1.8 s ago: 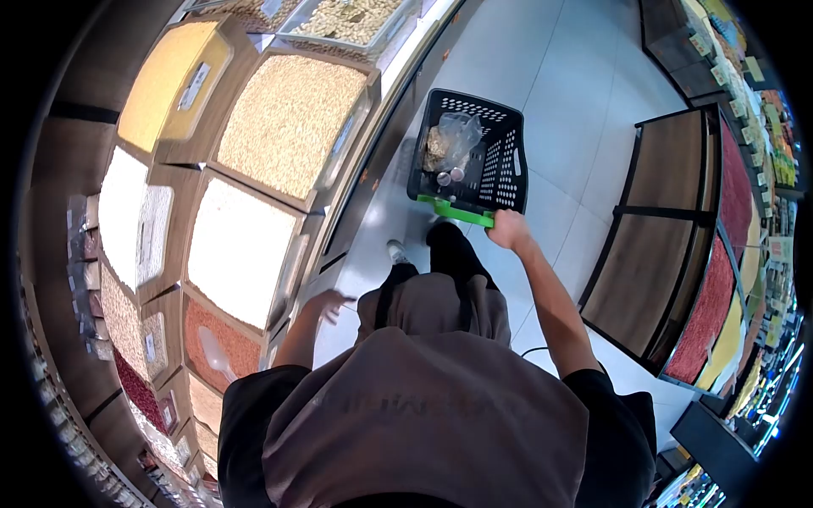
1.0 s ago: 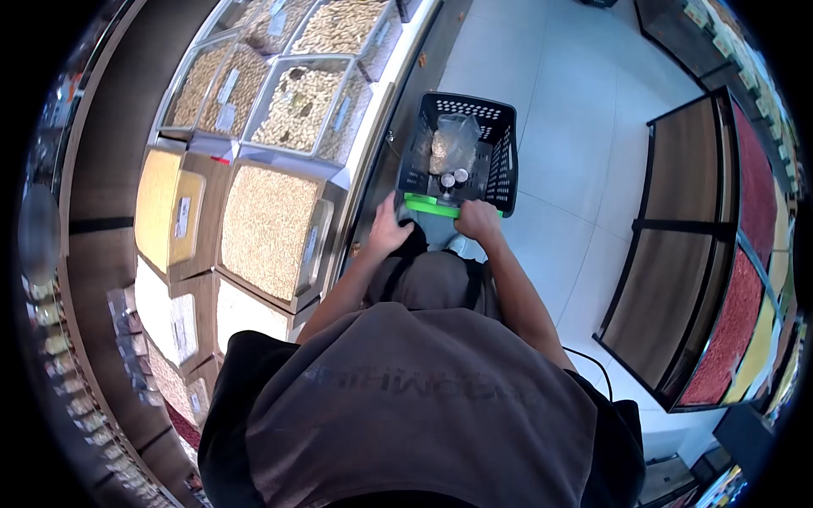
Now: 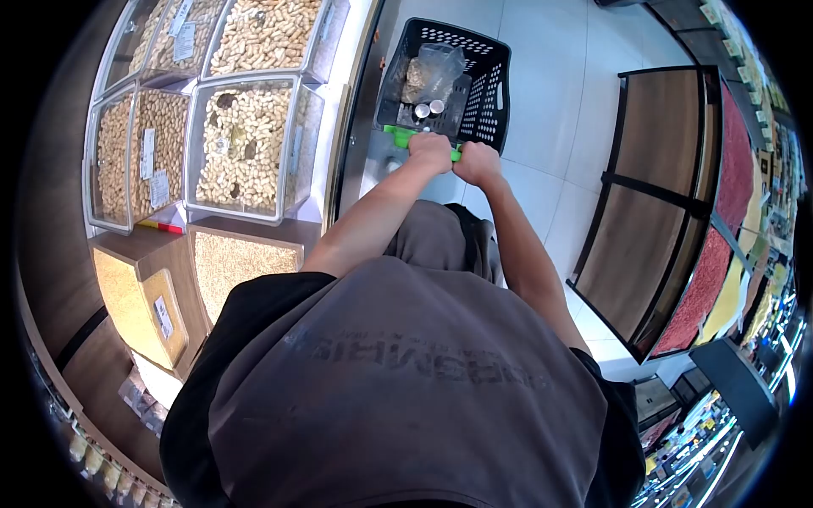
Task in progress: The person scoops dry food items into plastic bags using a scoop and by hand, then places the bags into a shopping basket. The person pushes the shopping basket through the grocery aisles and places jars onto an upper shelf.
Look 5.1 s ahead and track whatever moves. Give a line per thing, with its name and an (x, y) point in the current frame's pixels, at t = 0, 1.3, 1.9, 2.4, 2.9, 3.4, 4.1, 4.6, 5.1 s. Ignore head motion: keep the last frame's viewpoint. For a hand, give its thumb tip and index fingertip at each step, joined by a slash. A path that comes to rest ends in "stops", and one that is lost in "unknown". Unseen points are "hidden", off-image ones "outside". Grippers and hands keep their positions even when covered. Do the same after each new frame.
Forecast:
black shopping basket with green handle: (445, 89) outside outside outside outside outside outside outside outside
left hand: (440, 161)/(438, 155) (474, 29)/(465, 29) outside outside outside outside outside outside outside
right hand: (458, 160)/(465, 160) (491, 35)/(494, 39) outside outside outside outside outside outside outside

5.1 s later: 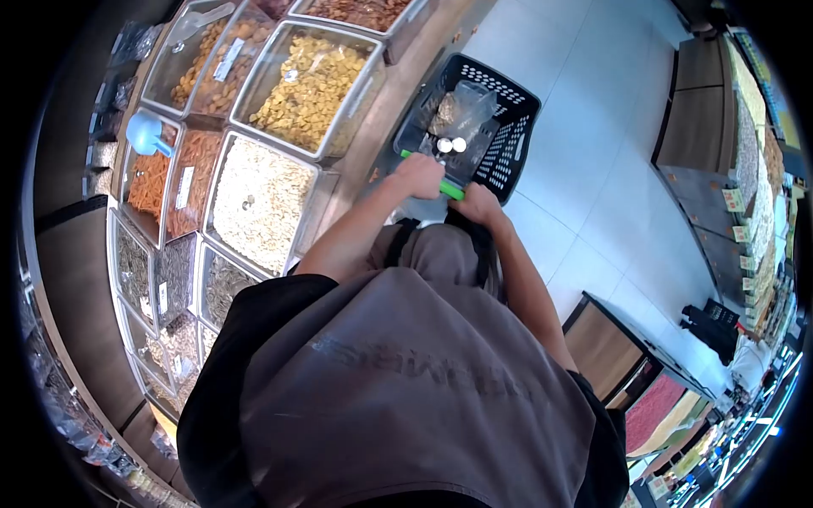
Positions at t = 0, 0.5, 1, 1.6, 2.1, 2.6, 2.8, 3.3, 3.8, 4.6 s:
black shopping basket with green handle: (467, 128) (502, 106) (519, 99) (493, 135) (476, 225) (473, 249) (479, 264) (485, 273) (488, 270) (463, 295)
left hand: (431, 188)/(428, 182) (453, 140)/(448, 135) (473, 131)/(471, 118) (481, 214)/(478, 188) (467, 304)/(456, 296) (538, 331)/(523, 330) (559, 320)/(548, 319) (570, 280)/(557, 282) (569, 280)/(559, 285) (540, 271)/(533, 275)
right hand: (452, 202)/(463, 202) (481, 159)/(484, 159) (490, 146)/(486, 145) (465, 195)/(468, 186) (463, 303)/(469, 300) (541, 329)/(546, 318) (561, 325)/(561, 306) (559, 295)/(560, 273) (541, 264)/(548, 253) (499, 265)/(495, 254)

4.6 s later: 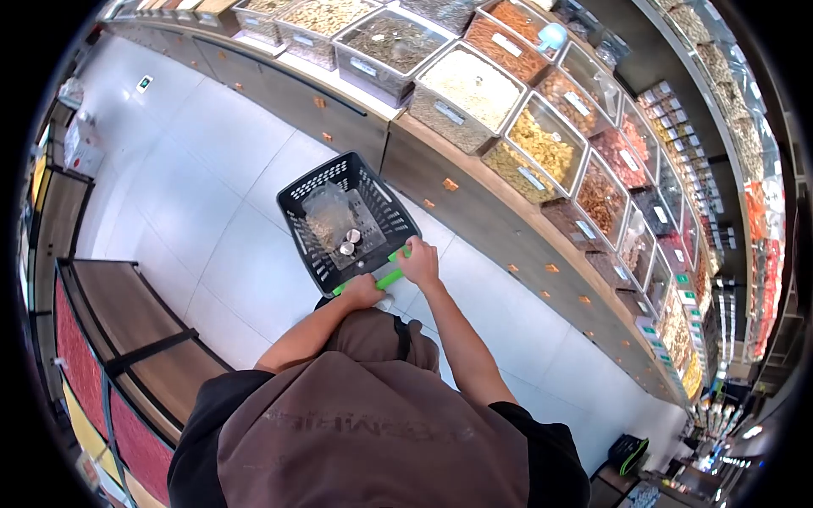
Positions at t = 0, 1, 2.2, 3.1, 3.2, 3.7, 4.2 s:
black shopping basket with green handle: (347, 225) (291, 169) (221, 118) (211, 98) (213, 100) (222, 109) (222, 109)
left hand: (383, 294)/(371, 290) (322, 202)/(318, 206) (239, 95)/(235, 102) (237, 32)/(241, 38) (238, 32)/(241, 37) (220, 114)/(223, 121) (184, 175)/(184, 181)
right hand: (399, 252)/(406, 249) (331, 162)/(349, 155) (233, 94)/(233, 104) (237, 44)/(239, 44) (236, 42)/(239, 41) (240, 71)/(249, 71) (220, 97)/(226, 98)

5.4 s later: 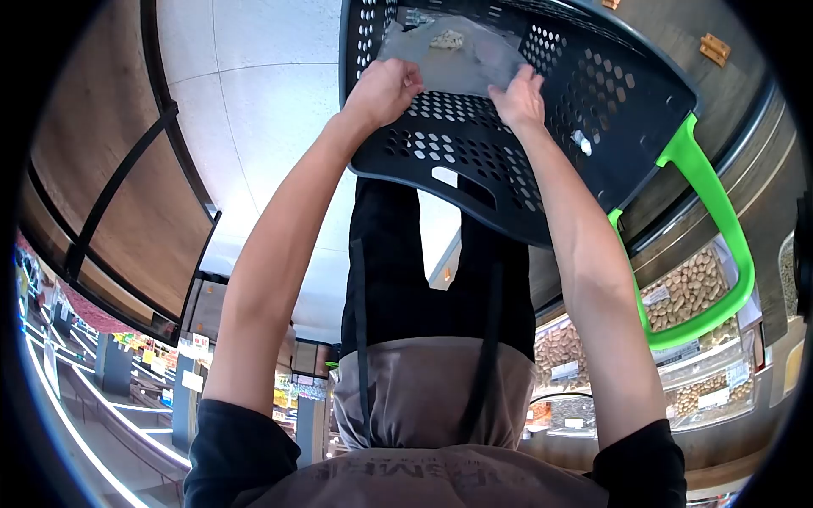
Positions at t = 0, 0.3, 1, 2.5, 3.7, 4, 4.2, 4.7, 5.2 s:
clear plastic bag of peanuts: hidden hidden hidden (441, 70) (476, 444) (529, 387) (519, 395) outside (741, 407)
clear plastic bag of pale seeds: (451, 55) (464, 57) (459, 125) (453, 45) stops
clear plastic bin lid with knob: (698, 342) (698, 342) (698, 342) (698, 342) (698, 342) (698, 342) (692, 346) (673, 387) (575, 373)
left hand: (419, 86)/(415, 83) (414, 92)/(413, 90) (340, 285)/(336, 275) (417, 73)/(406, 28) (472, 430)/(518, 430) (523, 433)/(563, 403) (532, 433)/(551, 396) outside (711, 425)/(722, 398)
right hand: (494, 87)/(526, 68) (511, 73)/(560, 49) (558, 202)/(550, 200) (490, 82)/(470, 75) outside outside/(588, 491) (685, 405)/(685, 397) (665, 435)/(673, 429) (572, 409)/(576, 407)

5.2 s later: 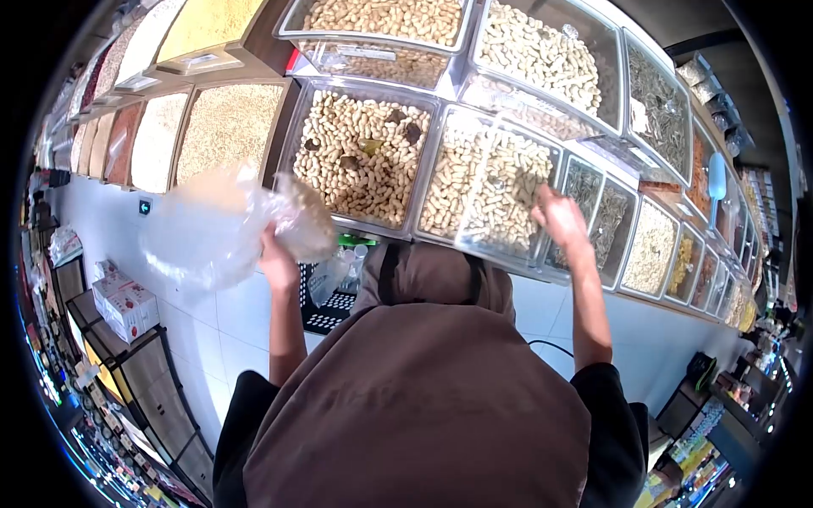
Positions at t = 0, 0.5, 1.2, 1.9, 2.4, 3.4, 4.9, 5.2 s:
clear plastic bag of peanuts: (248, 226) (341, 167) (376, 175) (358, 175) (365, 172) (313, 171) hidden hidden
clear plastic bin lid with knob: (527, 197) (539, 194) (547, 203) stops
left hand: (269, 226)/(272, 217) (334, 161)/(359, 149) (374, 193)/(400, 203) (338, 191)/(317, 169) (391, 185)/(382, 168) (244, 159)/(245, 150) unknown
right hand: (540, 212)/(544, 203) (492, 200)/(521, 160) (421, 180)/(416, 176) (417, 151)/(413, 124) (406, 165)/(405, 166) (432, 109)/(444, 102) unknown

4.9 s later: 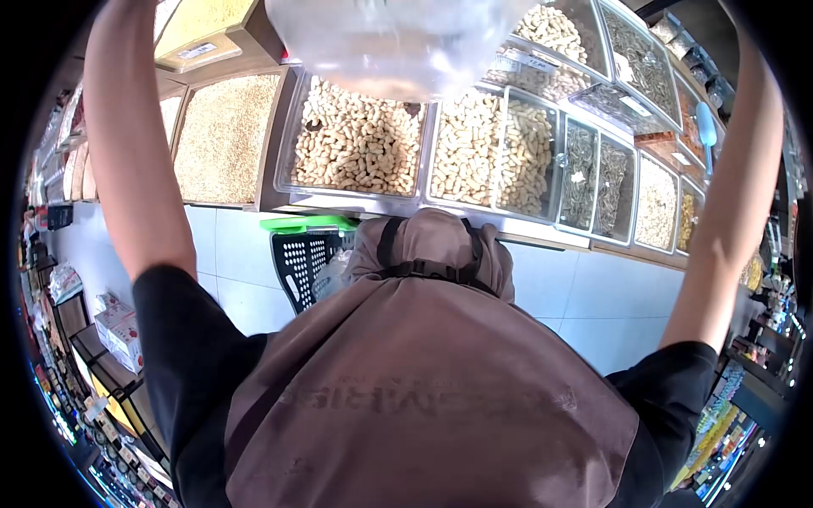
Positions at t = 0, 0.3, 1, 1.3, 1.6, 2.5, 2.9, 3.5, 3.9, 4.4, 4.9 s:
clear plastic bin lid with knob: (554, 160) (554, 160) (554, 160) (550, 159) (494, 141) (356, 119) (348, 131) (364, 131) (364, 131) (367, 119) (361, 124)

